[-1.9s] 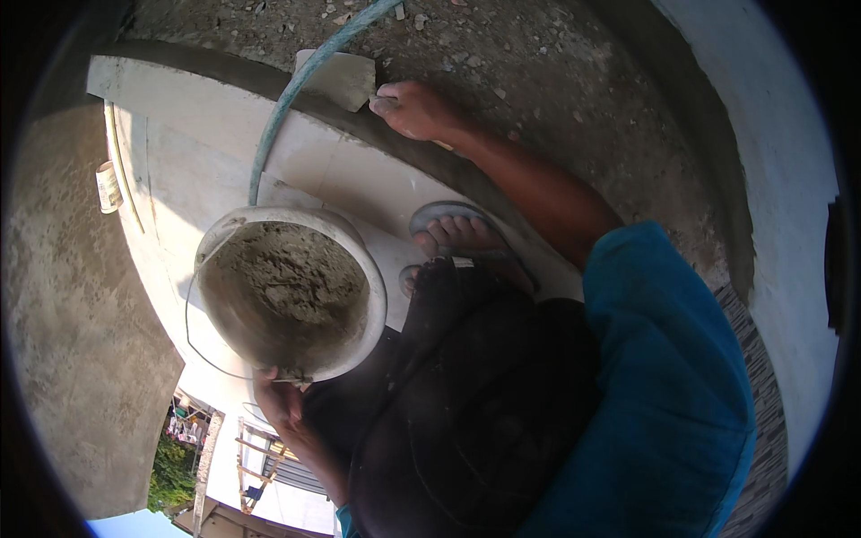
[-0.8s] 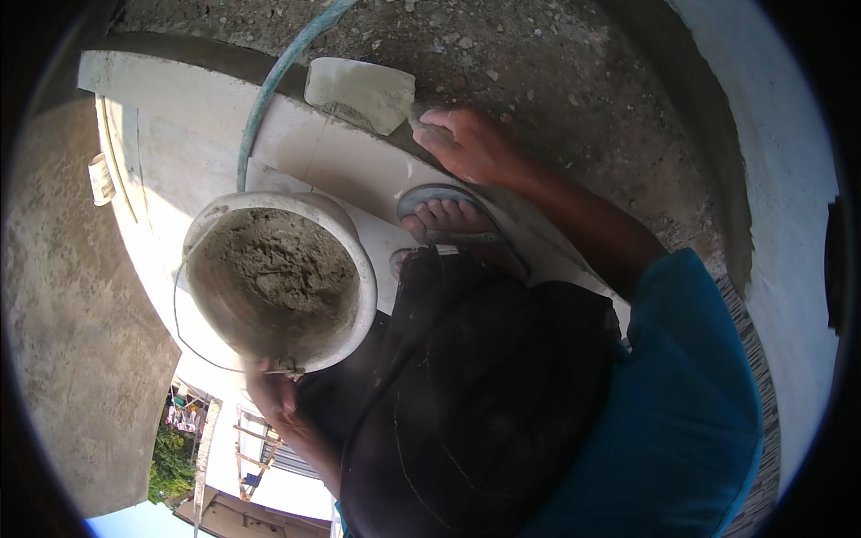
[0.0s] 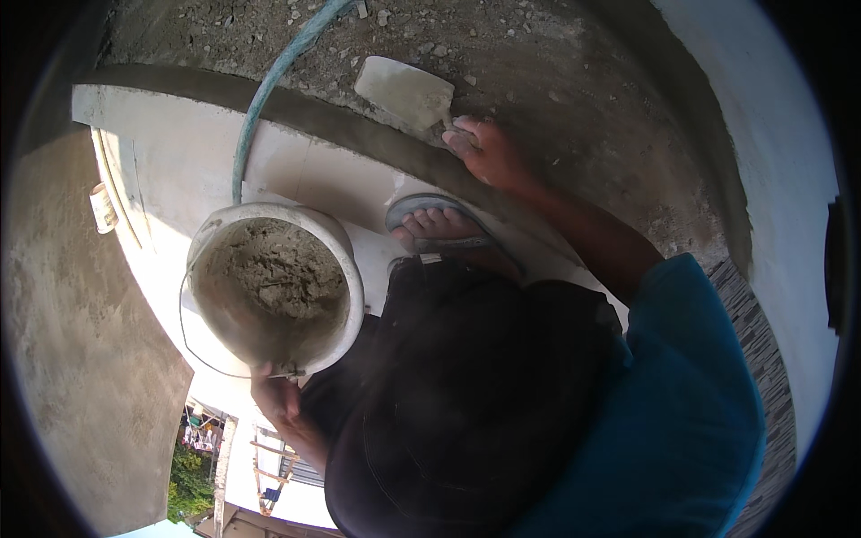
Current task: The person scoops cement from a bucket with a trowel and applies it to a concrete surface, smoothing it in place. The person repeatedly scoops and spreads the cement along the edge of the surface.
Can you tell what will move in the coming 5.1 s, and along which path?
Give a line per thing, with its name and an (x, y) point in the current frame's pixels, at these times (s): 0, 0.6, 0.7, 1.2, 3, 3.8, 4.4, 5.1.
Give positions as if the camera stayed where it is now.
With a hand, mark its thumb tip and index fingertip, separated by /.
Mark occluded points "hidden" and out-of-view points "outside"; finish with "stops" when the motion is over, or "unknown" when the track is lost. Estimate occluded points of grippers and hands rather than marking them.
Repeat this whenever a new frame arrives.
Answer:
metal trowel with wooden handle: (413, 97) (397, 112) (400, 113) (417, 143) (271, 290) (398, 121) (399, 104) (367, 109)
left hand: (265, 362)/(262, 342) (252, 365)/(252, 349) (250, 364)/(251, 349) (243, 361)/(249, 344) (248, 358)/(248, 343) (249, 356)/(249, 340) (248, 352)/(248, 337) (254, 362)/(255, 344)
right hand: (446, 138)/(454, 126) (429, 139)/(436, 130) (433, 144)/(437, 132) (460, 183)/(465, 176) (356, 302)/(353, 272) (429, 160)/(437, 145) (428, 142)/(435, 139) (398, 138)/(407, 121)

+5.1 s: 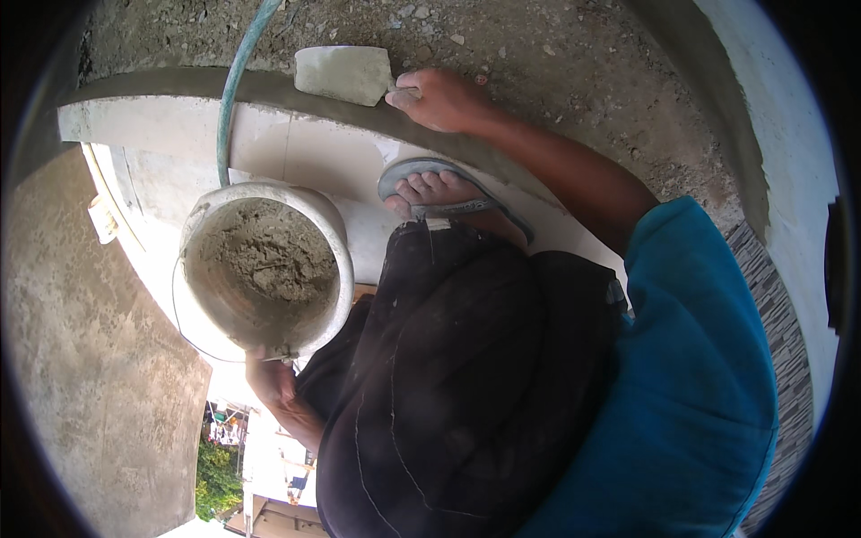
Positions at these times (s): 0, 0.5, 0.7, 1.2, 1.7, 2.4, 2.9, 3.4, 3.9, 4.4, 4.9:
metal trowel with wooden handle: (352, 75) (345, 72) (332, 64) (340, 87) (257, 214) (649, 178) (418, 62) (340, 74) (327, 84) (295, 127) (373, 79)
white bucket of cement: (266, 270) (273, 275) (279, 281) (317, 277) (309, 244) (282, 227) (280, 262) (321, 287) (326, 278) (313, 271) (306, 270)
left hand: (257, 347)/(258, 328) (264, 352)/(263, 335) (272, 356)/(270, 338) (303, 354)/(296, 339) (296, 315)/(283, 296) (285, 300)/(274, 272) (279, 342)/(270, 324) (297, 353)/(284, 331) (298, 340)/(285, 321) (270, 317)/(278, 313) (263, 316)/(275, 310)
right hand: (388, 101)/(398, 85) (378, 92)/(386, 82) (363, 83)/(375, 77) (395, 118)/(415, 123) (354, 258)/(346, 222) (609, 255)/(607, 225) (457, 92)/(467, 93) (368, 93)/(381, 89) (361, 99)/(375, 101) (358, 168)/(371, 158) (404, 106)/(415, 97)

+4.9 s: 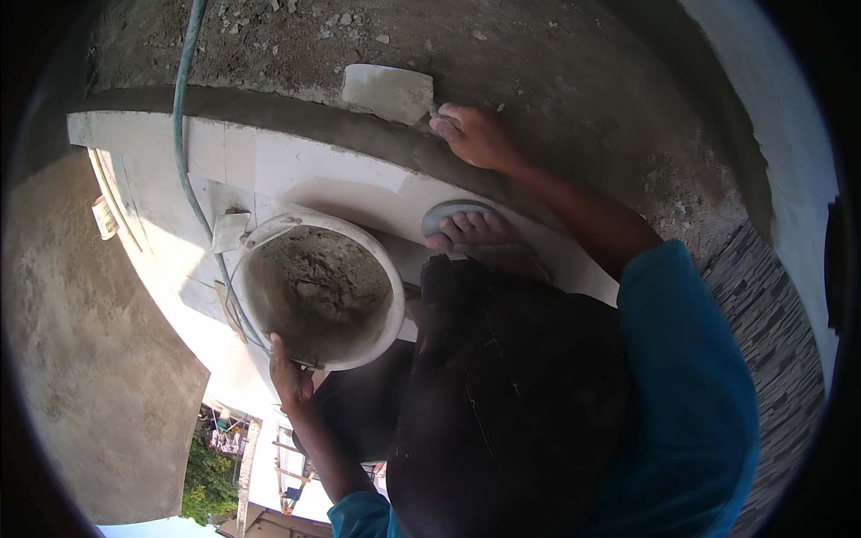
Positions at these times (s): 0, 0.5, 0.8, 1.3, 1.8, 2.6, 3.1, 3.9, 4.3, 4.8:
metal trowel with wooden handle: (397, 95) (390, 109) (392, 119) (308, 235) (371, 98) (359, 122) (393, 102) (436, 130) (449, 149) (322, 217)
left hand: (272, 335)/(284, 328) (271, 335)/(282, 329) (269, 332)/(282, 327) (261, 327)/(277, 322) stops
right hand: (429, 125)/(438, 117) (425, 138)/(434, 131) (432, 150)/(443, 147) (390, 255)/(397, 234) (398, 125)/(408, 121) (406, 160)/(416, 154) (438, 148)/(442, 137) (477, 163)/(480, 157) (497, 191)/(502, 188) (407, 247)/(402, 221)

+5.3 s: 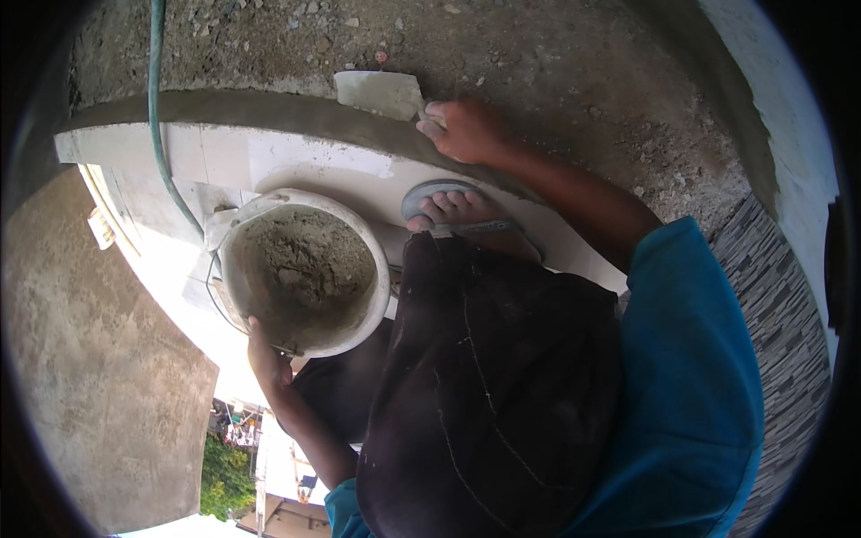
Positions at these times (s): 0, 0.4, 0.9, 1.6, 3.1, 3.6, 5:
metal trowel with wooden handle: (387, 95) (376, 121) (281, 164) (337, 101) (449, 122) (473, 118) (326, 197)
right hand: (421, 126)/(437, 124) (430, 165)/(444, 164) (367, 196)/(373, 178) (383, 137)/(396, 134) (493, 157)/(499, 154) (517, 152)/(518, 142) (409, 252)/(406, 226)

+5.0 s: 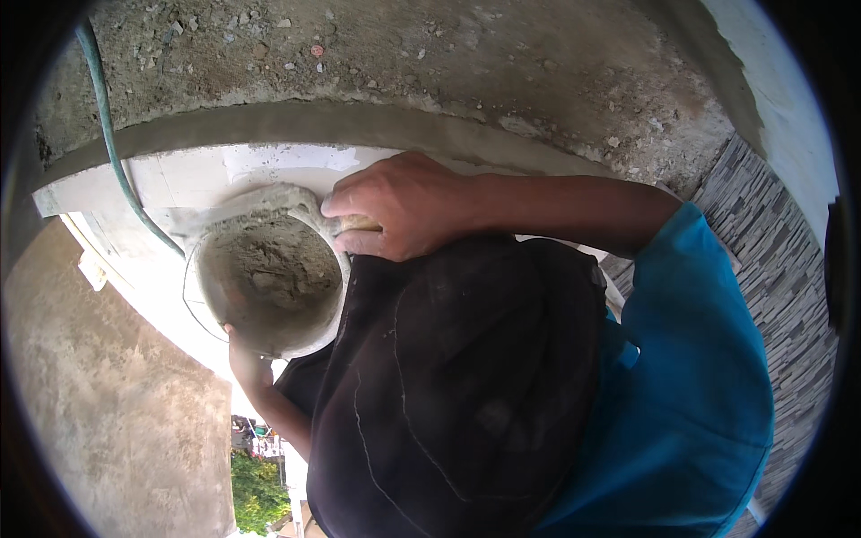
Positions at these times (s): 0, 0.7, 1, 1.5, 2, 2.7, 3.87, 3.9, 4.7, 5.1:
metal trowel with wooden handle: (266, 202) (401, 91) (404, 109) (411, 110) (366, 98) (231, 216) (294, 83) (292, 82) (223, 275) (275, 317)
white bucket of cement: (269, 280) (271, 280) (271, 279) (273, 280) (274, 282) (278, 283) (295, 293) (293, 290) (280, 271) (270, 260)
left hand: (225, 327)/(245, 319) (222, 330)/(243, 324) (223, 329)/(248, 325) (221, 332)/(248, 324) (226, 331)/(246, 327) (225, 330)/(243, 324) (241, 336)/(260, 333) (239, 335)/(259, 329) (214, 308)/(231, 298) (211, 300)/(220, 282)
right hand: (355, 240)/(352, 214) (441, 117)/(450, 109) (455, 142)/(465, 137) (464, 139)/(472, 143) (410, 125)/(421, 121) (332, 245)/(335, 223) (329, 102)/(344, 96) (327, 100)/(341, 95) (313, 293)/(310, 256) (348, 326)/(349, 291)

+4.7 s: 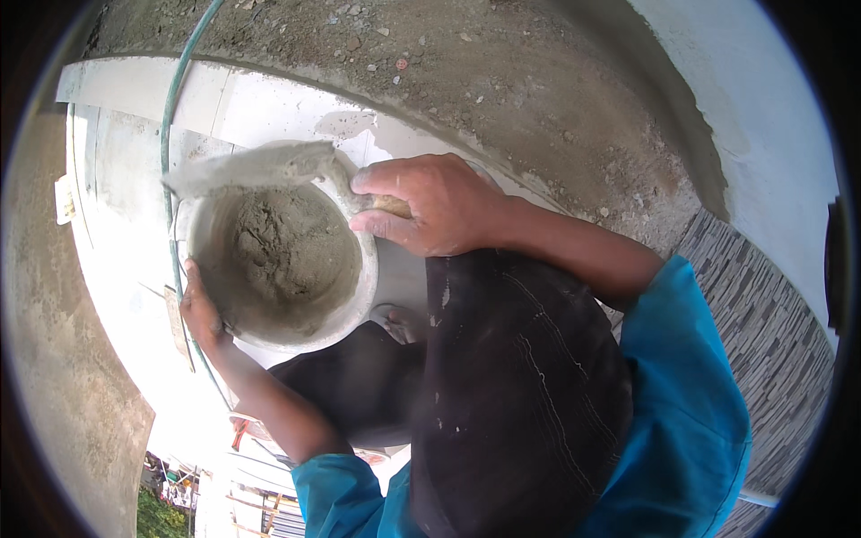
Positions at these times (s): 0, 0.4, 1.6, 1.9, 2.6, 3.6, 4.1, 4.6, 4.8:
metal trowel with wooden handle: (272, 165) (314, 229) (543, 136) (513, 132) (493, 143) (494, 151) (512, 157) (534, 168) (547, 177)
white bucket of cement: (276, 257) (263, 250) (265, 278) (305, 321) (313, 324) (315, 312) (313, 311) stops
left hand: (190, 262)/(209, 268) (188, 257)/(201, 251) (227, 339)/(220, 323) (278, 382)/(271, 372) (269, 372)/(257, 362) (278, 352)/(276, 352) (271, 349)/(274, 350) (276, 348)/(274, 351) (268, 345)/(270, 348)
right hand: (369, 219)/(372, 190) (384, 280)/(393, 246) (565, 173)/(567, 164) (536, 162)/(534, 156) (522, 170)/(517, 166) (543, 202)/(530, 187) (537, 181)/(536, 176) (564, 196)/(558, 195) (580, 206)/(575, 206)

